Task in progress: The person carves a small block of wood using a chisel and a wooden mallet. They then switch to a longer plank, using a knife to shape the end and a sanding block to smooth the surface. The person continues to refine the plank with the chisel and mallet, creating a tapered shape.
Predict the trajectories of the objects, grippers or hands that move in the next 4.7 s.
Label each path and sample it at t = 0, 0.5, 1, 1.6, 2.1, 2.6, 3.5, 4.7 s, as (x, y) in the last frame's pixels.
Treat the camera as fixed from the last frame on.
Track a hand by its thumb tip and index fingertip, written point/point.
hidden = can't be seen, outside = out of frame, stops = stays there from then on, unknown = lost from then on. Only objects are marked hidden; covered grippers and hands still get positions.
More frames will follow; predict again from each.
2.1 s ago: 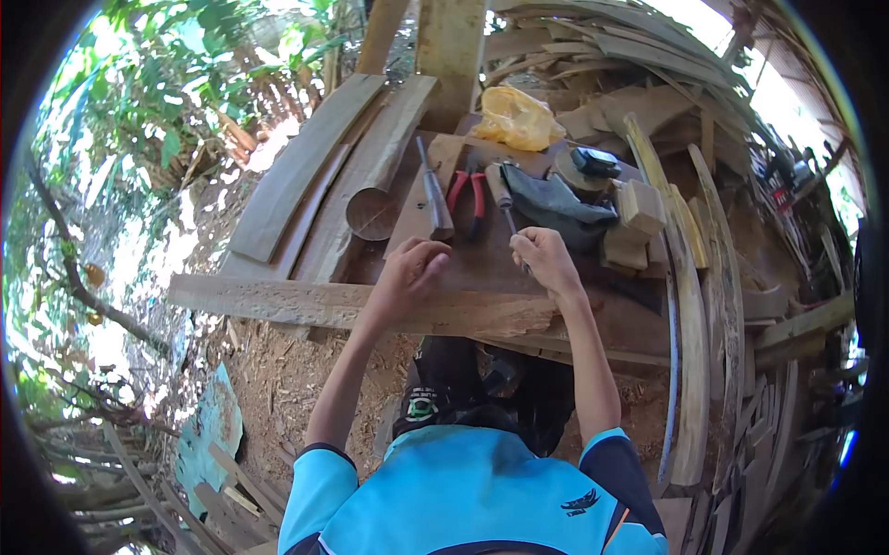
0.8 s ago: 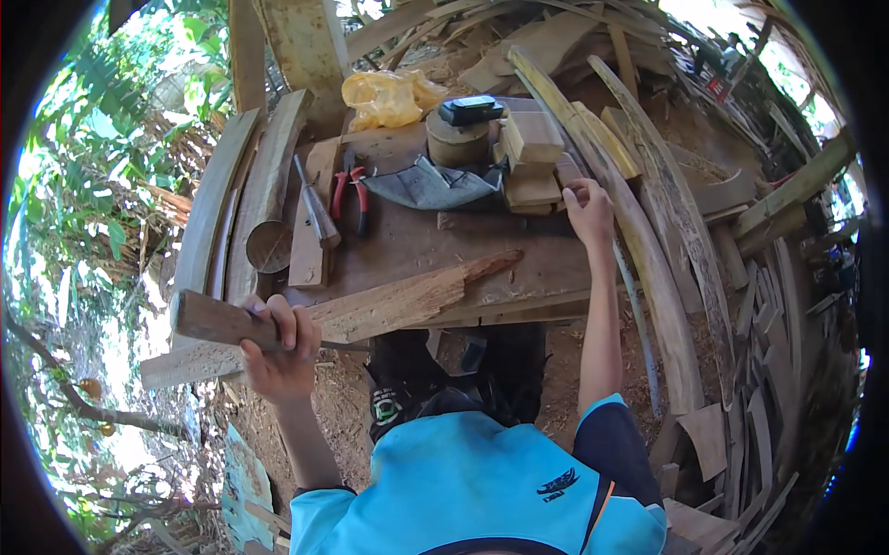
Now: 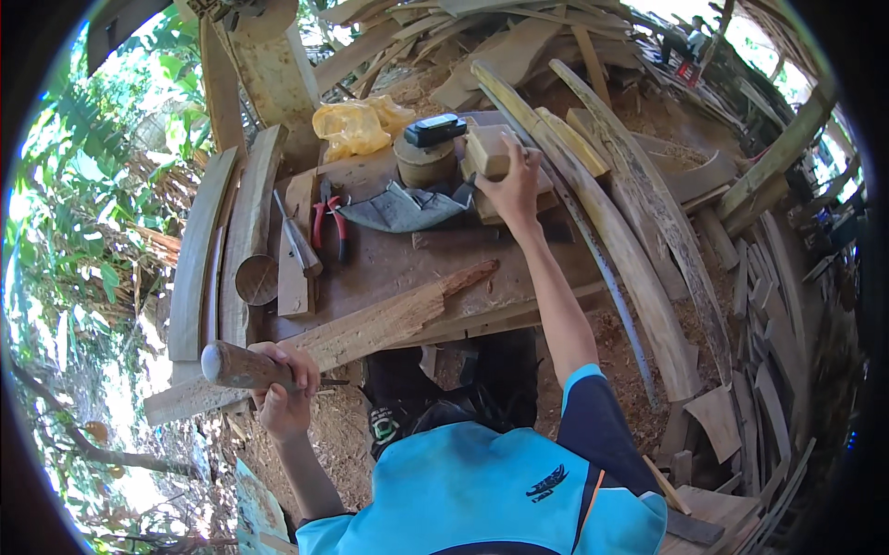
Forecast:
chisel with thick wooden handle: (261, 370) (269, 367) (256, 379) (250, 378) (276, 343) (293, 352) (302, 355) (387, 210)
thick wooden block: (490, 150) (542, 154) stops
square wood piece with dark knot: (489, 203) (489, 203) (491, 180) (538, 204) (582, 222) (598, 262) (579, 194) (579, 194)
flat rectangular wooden block: hidden (481, 212) (481, 212) (481, 212) (481, 212) (481, 212) (472, 180) (563, 119)
left hand: (271, 389)/(278, 352) (281, 391)/(288, 354) (267, 401)/(271, 353) (258, 403)/(265, 352) (292, 368)/(294, 321) (314, 372)/(311, 334) (329, 379)/(316, 342) (395, 186)/(394, 196)
right hand: (479, 176)/(509, 133) (533, 177)/(558, 137) (483, 215)/(502, 186) (565, 164)/(569, 167) (635, 227)/(630, 224) (638, 286)/(629, 285) (484, 209)/(497, 183) (581, 156)/(611, 117)

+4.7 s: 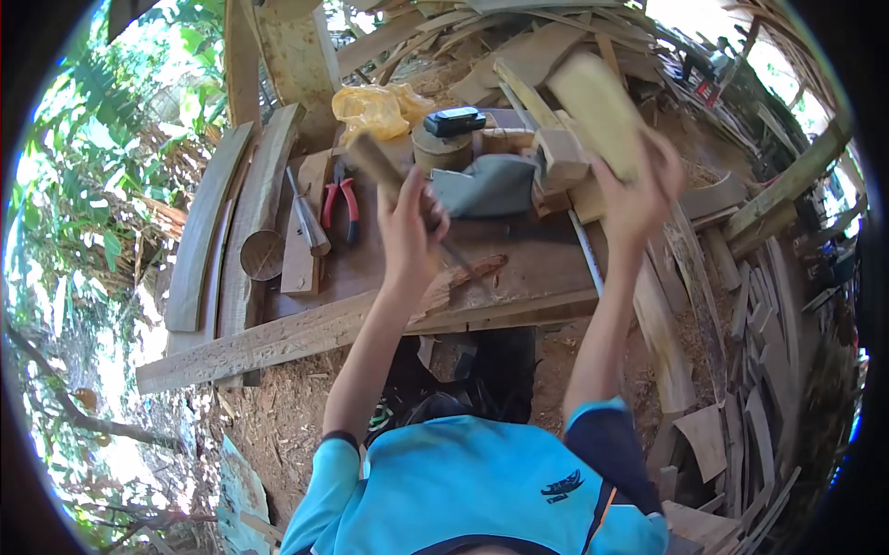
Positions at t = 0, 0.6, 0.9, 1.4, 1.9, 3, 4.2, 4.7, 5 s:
chisel with thick wooden handle: (403, 194) (466, 162) (484, 163) (489, 166) (504, 162) (520, 170) (439, 151) (491, 170) (429, 194)
flat rectangular wooden block: (600, 111) (559, 319) (558, 319) (560, 320) (697, 79) hidden (523, 271) (517, 273) (515, 270)
left hand: (414, 170)/(411, 181) (475, 155)/(484, 163) (497, 167)/(500, 175) (518, 177)/(500, 172) (525, 174)/(507, 169) (536, 186)/(517, 181) (458, 148)/(446, 156) (515, 187)/(506, 175) (457, 188)/(450, 194)
right hand: (600, 160)/(633, 125) (589, 341)/(546, 330) (571, 343)/(541, 337) (563, 344)/(550, 342) (680, 66)/(708, 30) (712, 29)/outside (533, 296)/(540, 258) (526, 294)/(538, 257) (523, 288)/(535, 250)

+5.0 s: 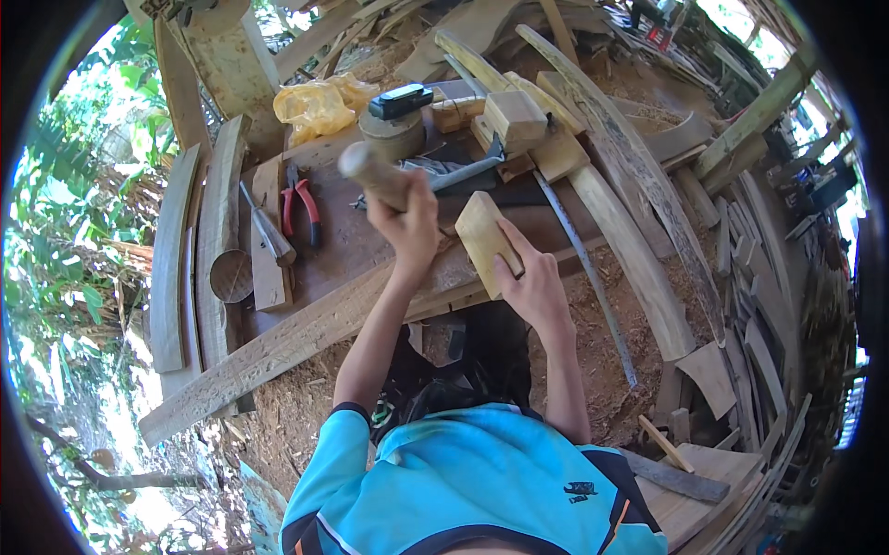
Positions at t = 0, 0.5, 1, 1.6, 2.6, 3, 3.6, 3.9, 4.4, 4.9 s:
chisel with thick wooden handle: (385, 180) (384, 168) (387, 148) (417, 143) (473, 142) (467, 132) (476, 136) (479, 134) (478, 134) (469, 129)
flat rectangular wooden block: (488, 243) (487, 243) (488, 245) (489, 246) (551, 25) (581, 122) (531, 247) stops
left hand: (412, 169)/(406, 176) (414, 155)/(406, 166) (416, 140)/(402, 149) (450, 148)/(422, 148) (495, 157)/(470, 142) (485, 143)/(474, 131) (498, 160)/(490, 146) (498, 164)/(495, 146) (497, 162)/(489, 147) (490, 156)/(482, 142)
right hand: (499, 258)/(505, 218) (498, 260)/(505, 215) (499, 260)/(506, 218) (501, 264)/(507, 228) (564, 7)/outside (615, 150)/(621, 112) (541, 264)/(548, 248) (540, 250)/(564, 227) (438, 265)/(459, 240) (435, 257)/(456, 231)

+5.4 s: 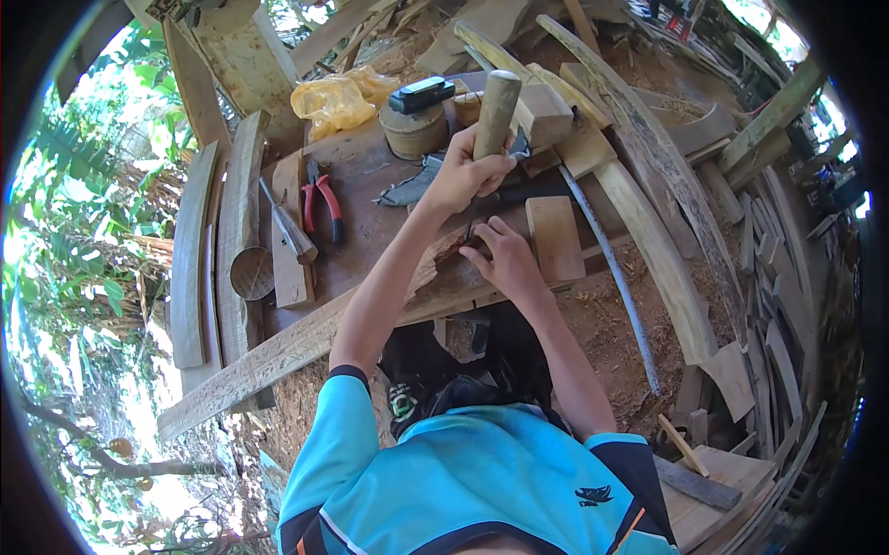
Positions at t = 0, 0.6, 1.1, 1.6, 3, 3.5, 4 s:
chisel with thick wooden handle: (490, 133) (344, 146) (386, 169) (441, 155) (440, 157) (452, 154) (451, 151)
left hand: (514, 165)/(506, 147) (367, 144)/(359, 127) (427, 170)/(412, 169) (471, 170)/(446, 165) (472, 172)/(444, 168) (479, 170)/(454, 166) (479, 170)/(455, 161)

